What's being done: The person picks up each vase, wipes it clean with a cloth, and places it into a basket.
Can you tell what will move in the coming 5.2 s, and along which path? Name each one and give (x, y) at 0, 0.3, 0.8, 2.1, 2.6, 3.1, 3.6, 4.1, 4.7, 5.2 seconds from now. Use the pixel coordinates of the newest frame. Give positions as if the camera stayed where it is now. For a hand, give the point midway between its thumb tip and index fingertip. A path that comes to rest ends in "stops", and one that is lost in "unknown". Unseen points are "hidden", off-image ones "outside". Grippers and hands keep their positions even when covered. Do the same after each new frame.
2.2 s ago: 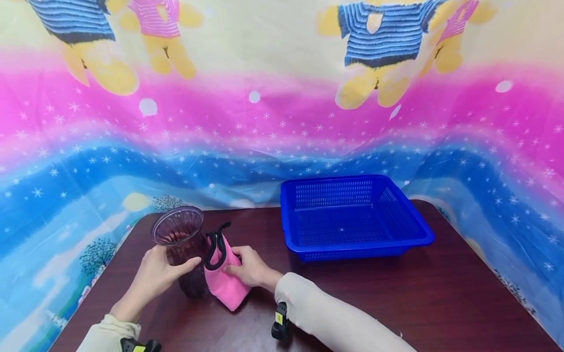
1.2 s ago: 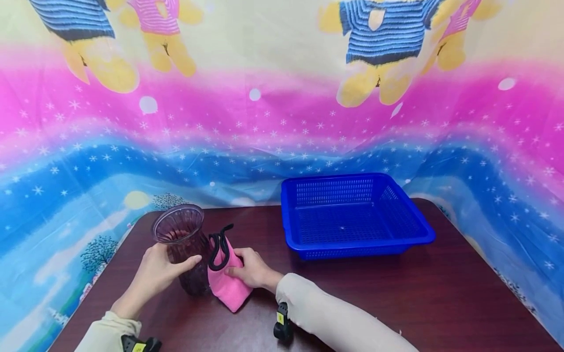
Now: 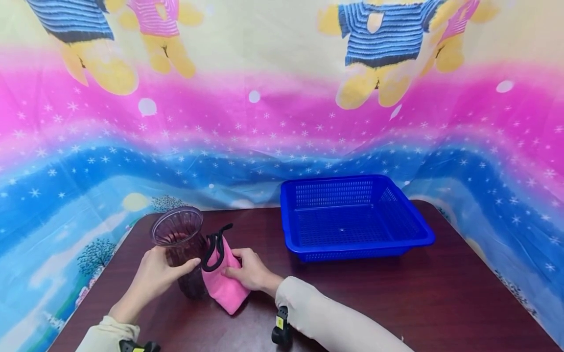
pink cloth with black trim: (223, 276) (220, 273) (216, 265) (212, 257) (214, 261) (220, 270) (223, 275) stops
right hand: (223, 268) (221, 265) (216, 257) (210, 248) (212, 251) (218, 261) (222, 268) stops

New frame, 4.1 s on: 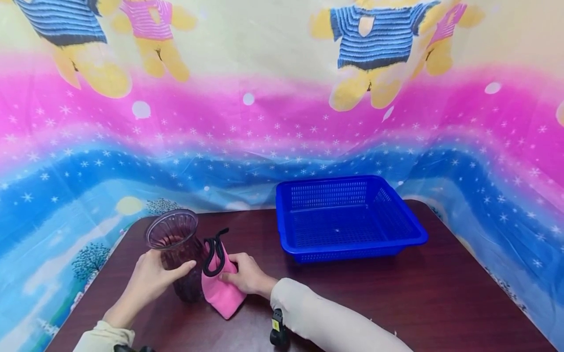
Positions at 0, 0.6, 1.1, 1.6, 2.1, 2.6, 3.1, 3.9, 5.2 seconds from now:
pink cloth with black trim: (221, 280) (222, 279) (220, 279) (217, 275) (213, 270) (208, 263) (206, 258) (206, 260) (213, 267)
right hand: (220, 273) (220, 273) (220, 273) (217, 267) (213, 260) (208, 253) (204, 249) (204, 249) (211, 258)

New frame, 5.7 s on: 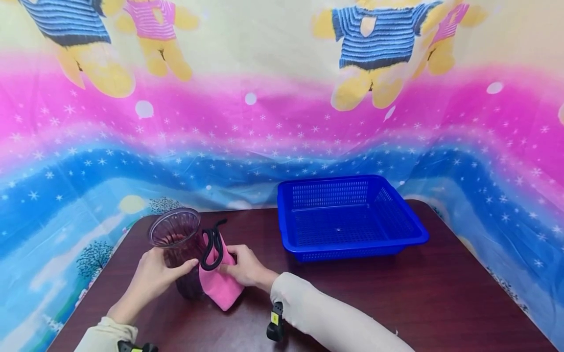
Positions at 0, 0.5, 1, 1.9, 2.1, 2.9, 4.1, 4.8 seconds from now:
pink cloth with black trim: (219, 271) (223, 275) (224, 277) (223, 276) (223, 276) (219, 271) (210, 259) (208, 257)
right hand: (218, 263) (222, 268) (223, 271) (222, 269) (221, 269) (218, 264) (208, 250) (206, 248)

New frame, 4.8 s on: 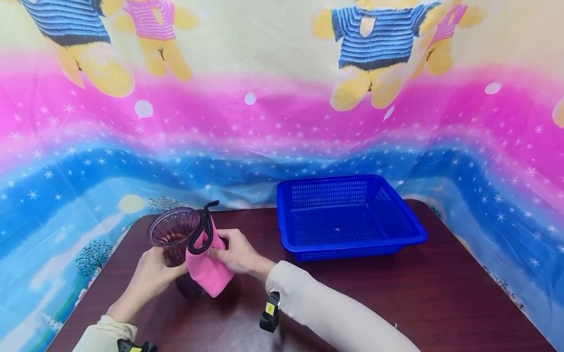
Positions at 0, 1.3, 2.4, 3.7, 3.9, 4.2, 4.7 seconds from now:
pink cloth with black trim: (208, 256) (216, 265) (226, 276) stops
right hand: (206, 247) (214, 258) (225, 271) stops

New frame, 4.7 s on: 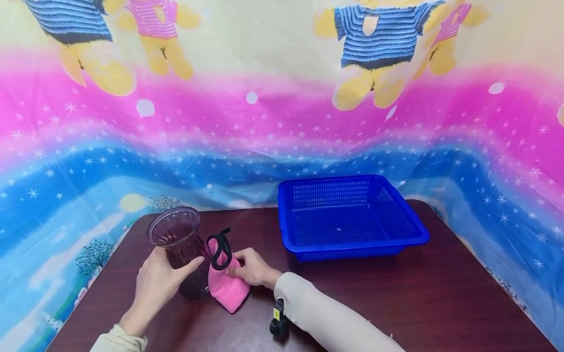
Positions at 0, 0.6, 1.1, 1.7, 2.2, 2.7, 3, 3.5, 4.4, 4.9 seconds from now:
pink cloth with black trim: (227, 276) (227, 276) (227, 276) (227, 276) (227, 275) (223, 270) (219, 263) (213, 253) (213, 251) (215, 256)
right hand: (227, 271) (227, 272) (228, 271) (228, 272) (226, 271) (221, 265) (216, 257) (210, 247) (209, 245) (213, 250)

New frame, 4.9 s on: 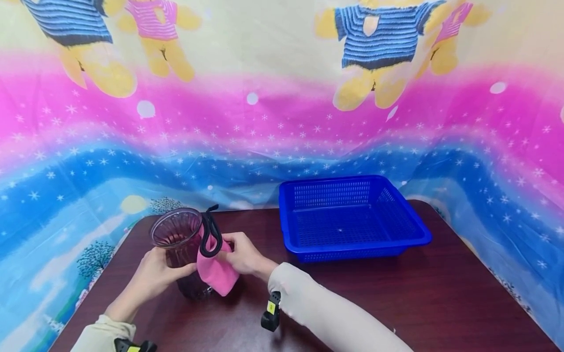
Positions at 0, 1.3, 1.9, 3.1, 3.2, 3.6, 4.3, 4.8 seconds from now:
pink cloth with black trim: (216, 257) (225, 272) (225, 273) (221, 265) (219, 263) (215, 257) (212, 250) (212, 251)
right hand: (213, 251) (225, 267) (225, 268) (220, 260) (218, 258) (213, 252) (208, 244) (210, 247)

